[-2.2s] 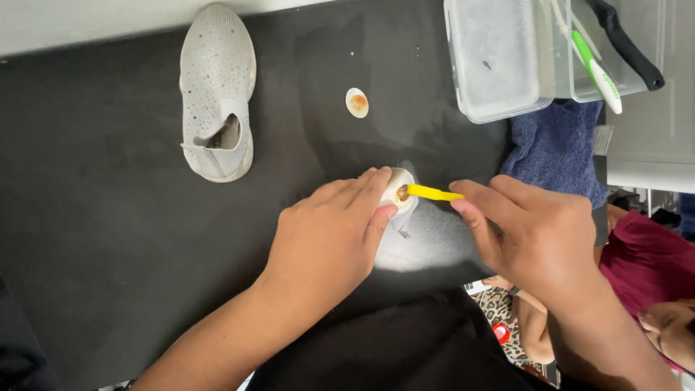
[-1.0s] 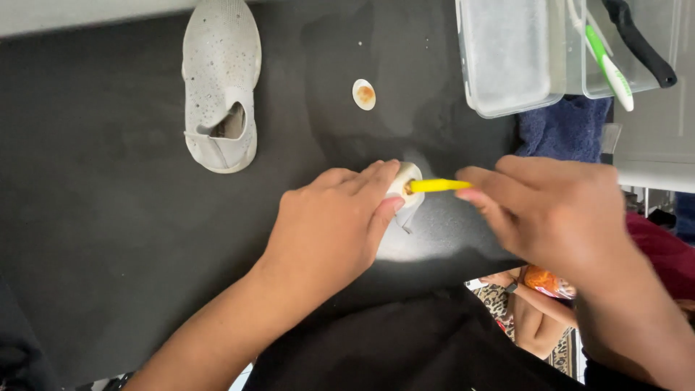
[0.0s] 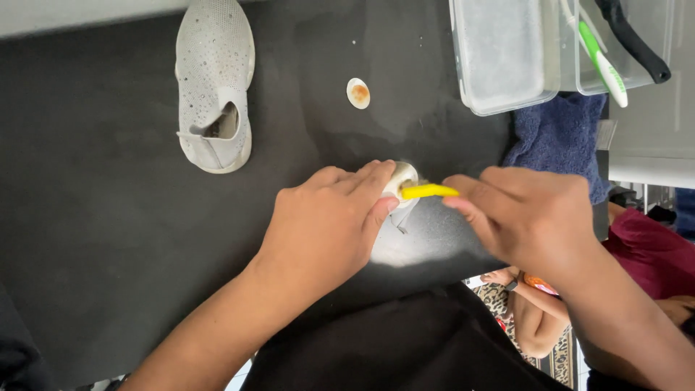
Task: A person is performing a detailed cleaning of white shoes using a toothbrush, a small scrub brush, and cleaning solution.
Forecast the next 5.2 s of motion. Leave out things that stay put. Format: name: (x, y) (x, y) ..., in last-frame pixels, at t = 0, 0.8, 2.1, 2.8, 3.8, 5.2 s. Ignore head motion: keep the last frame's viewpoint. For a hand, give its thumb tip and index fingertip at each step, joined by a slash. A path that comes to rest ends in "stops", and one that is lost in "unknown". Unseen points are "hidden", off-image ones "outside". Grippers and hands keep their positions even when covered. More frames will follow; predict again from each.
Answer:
left hand: (386, 203)/(386, 164) (390, 204)/(386, 164) (395, 203)/(388, 165) (394, 204)/(388, 164) (393, 195)/(378, 160) (402, 200)/(384, 165)
right hand: (452, 198)/(448, 183) (448, 198)/(450, 187) (455, 198)/(458, 183) (454, 197)/(454, 185) (441, 209)/(438, 198) (446, 209)/(443, 195)

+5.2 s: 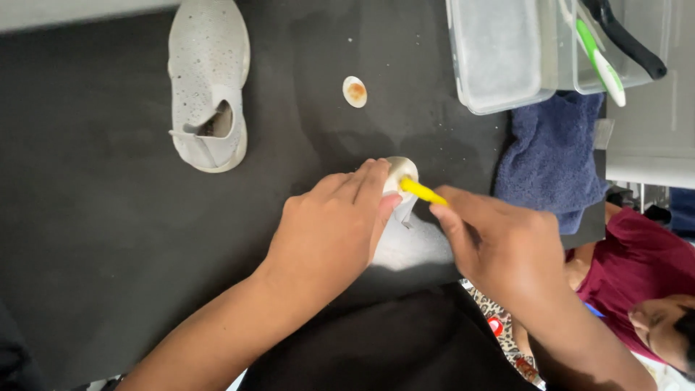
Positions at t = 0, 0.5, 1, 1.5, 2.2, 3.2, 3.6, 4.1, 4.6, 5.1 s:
small yellow scrub brush: (426, 193) (440, 189) (431, 199) (432, 187) (430, 195) (429, 193) (434, 197) (437, 185) (433, 198) (439, 184)
right hand: (442, 209)/(439, 194) (455, 202)/(451, 189) (447, 212)/(446, 194) (451, 197)/(449, 183) (448, 202)/(446, 189) (446, 204)/(446, 187) (451, 205)/(451, 191) (451, 194)/(461, 187) (448, 205)/(465, 202) (451, 192)/(468, 189)

